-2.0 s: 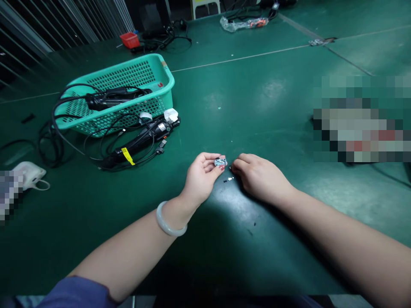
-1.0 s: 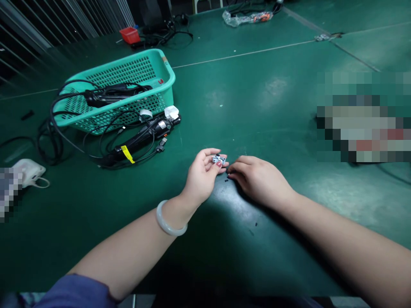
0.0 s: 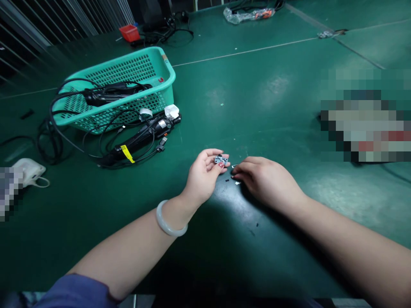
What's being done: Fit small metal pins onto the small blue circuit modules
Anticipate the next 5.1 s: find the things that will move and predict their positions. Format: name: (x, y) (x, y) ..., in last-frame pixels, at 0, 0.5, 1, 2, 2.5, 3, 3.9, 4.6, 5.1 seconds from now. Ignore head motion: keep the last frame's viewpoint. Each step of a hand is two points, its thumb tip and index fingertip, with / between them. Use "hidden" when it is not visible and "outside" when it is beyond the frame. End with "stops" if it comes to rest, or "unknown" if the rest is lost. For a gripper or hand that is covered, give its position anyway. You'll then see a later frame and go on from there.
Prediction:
small blue circuit module: (221, 160) (223, 161) (232, 168) (228, 162) (230, 167) (220, 156) (230, 168) stops
small silver metal pin: (237, 183) (237, 183) hidden hidden hidden hidden (236, 165) hidden hidden
left hand: (224, 161)/(220, 155) (227, 165)/(222, 156) (241, 169)/(237, 162) (233, 166)/(227, 157) (242, 175)/(232, 163) (223, 158)/(218, 154) (242, 177)/(229, 166) (240, 174)/(228, 165) (239, 173)/(228, 163)
right hand: (238, 173)/(235, 176) (240, 170)/(236, 175) (245, 163)/(237, 175) (247, 163)/(244, 169) (241, 165)/(235, 166) (231, 178)/(229, 182) (245, 166)/(237, 172) (241, 167)/(237, 172) (242, 163)/(237, 166)

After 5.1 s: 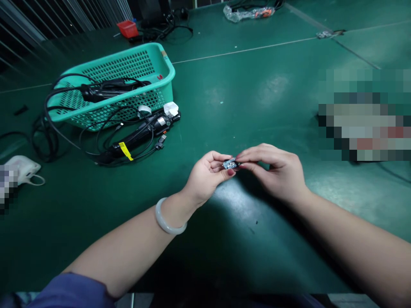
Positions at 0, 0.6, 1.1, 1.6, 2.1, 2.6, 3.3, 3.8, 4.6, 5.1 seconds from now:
small blue circuit module: (229, 164) (224, 158) (225, 159) (228, 161) (229, 165) (216, 157) (150, 180) (158, 181) (147, 175) (231, 154)
rectangular metal clip: hidden (236, 167) (239, 160) (243, 156) (232, 164) (206, 171) (158, 185) (166, 180) (244, 175) (244, 175)
left hand: (239, 171)/(228, 160) (229, 160)/(223, 154) (229, 162)/(223, 154) (234, 166)/(225, 157) (239, 171)/(229, 160) (214, 157)/(216, 149) (156, 182)/(155, 173) (164, 184)/(160, 175) (152, 174)/(158, 171) (236, 154)/(243, 151)
right hand: (243, 161)/(237, 163) (249, 160)/(235, 166) (245, 160)/(240, 159) (250, 153)/(248, 157) (242, 161)/(236, 165) (245, 154)/(241, 158) (249, 152)/(244, 156) stops

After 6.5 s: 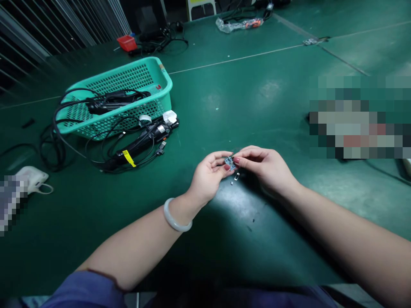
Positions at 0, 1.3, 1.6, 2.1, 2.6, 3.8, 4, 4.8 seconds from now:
left hand: (235, 165)/(231, 155) (228, 161)/(225, 156) (226, 159)/(225, 152) (239, 174)/(226, 163) (230, 160)/(221, 156) (235, 165)/(232, 155) (233, 165)/(231, 154) (227, 159)/(218, 155)
right hand: (234, 160)/(234, 160) (245, 160)/(245, 161) (243, 163)/(243, 166) (238, 165)/(239, 170) (238, 167)/(237, 171) (237, 167)/(237, 166) (238, 164)/(237, 163) (230, 170)/(232, 173)

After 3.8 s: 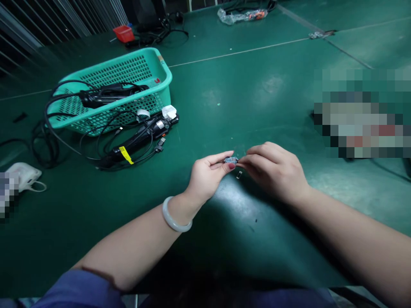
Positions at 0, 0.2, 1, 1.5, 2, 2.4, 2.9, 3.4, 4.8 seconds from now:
small blue circuit module: (231, 160) (231, 160) (225, 154) (225, 155) (230, 161) (225, 156) (226, 157) (226, 156) (232, 162)
rectangular metal clip: (239, 175) (239, 175) (239, 175) (239, 175) (239, 175) (239, 175) (239, 169) (234, 170) (238, 161)
small silver metal pin: (226, 171) (226, 171) (226, 171) (229, 167) (234, 160) hidden hidden hidden hidden
left hand: (238, 163)/(235, 152) (236, 162)/(233, 151) (230, 156)/(219, 152) (229, 156)/(219, 152) (242, 167)/(228, 158) (229, 155)/(222, 153) (232, 160)/(222, 154) (230, 160)/(221, 154) (239, 168)/(228, 160)
right hand: (240, 164)/(240, 164) (241, 162)/(240, 161) (232, 167)/(234, 171) (232, 166)/(233, 169) (239, 160)/(233, 162) (243, 163)/(239, 164) (247, 163)/(242, 169) (236, 171)/(235, 169) (250, 154)/(242, 162)

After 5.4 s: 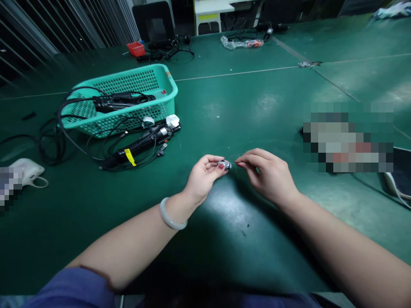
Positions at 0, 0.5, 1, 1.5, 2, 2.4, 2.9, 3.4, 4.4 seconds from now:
small blue circuit module: (225, 164) (170, 180) (163, 177) (214, 156) (217, 166) (223, 171) (227, 175) (226, 170) (227, 176)
left hand: (227, 165)/(221, 162) (174, 176)/(173, 174) (170, 177)/(170, 175) (219, 153)/(221, 153) (215, 164)/(215, 160) (224, 167)/(226, 162) (228, 172)/(229, 166) (231, 177)/(228, 160) (229, 179)/(230, 164)
right hand: (241, 163)/(234, 165) (244, 160)/(239, 165) (242, 161)/(237, 166) (237, 174)/(230, 175) (219, 195)/(217, 193) (235, 173)/(232, 169) (232, 173)/(230, 168) (234, 169)/(229, 162) (234, 171)/(231, 165)

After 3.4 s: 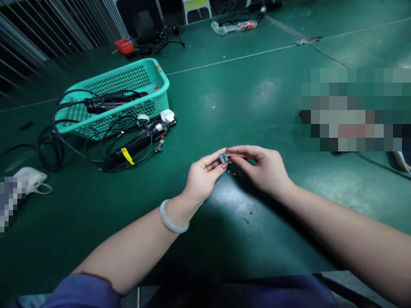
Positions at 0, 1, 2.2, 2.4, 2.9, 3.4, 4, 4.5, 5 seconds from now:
small blue circuit module: (224, 159) (225, 165) (224, 162) (224, 163) (218, 160) (215, 156) (223, 161) (229, 167) (230, 170)
left hand: (230, 166)/(226, 149) (228, 168)/(228, 153) (227, 164)/(225, 149) (225, 162)/(226, 151) (219, 158)/(221, 151) (214, 155)/(215, 151) (226, 159)/(224, 156) (233, 164)/(235, 161) (233, 166)/(235, 167)
right hand: (232, 158)/(226, 152) (233, 160)/(229, 154) (229, 157)/(228, 147) (229, 158)/(228, 148) (233, 152)/(227, 138) (231, 157)/(230, 162) (240, 156)/(235, 162) (241, 160)/(233, 170) (238, 165)/(230, 174)

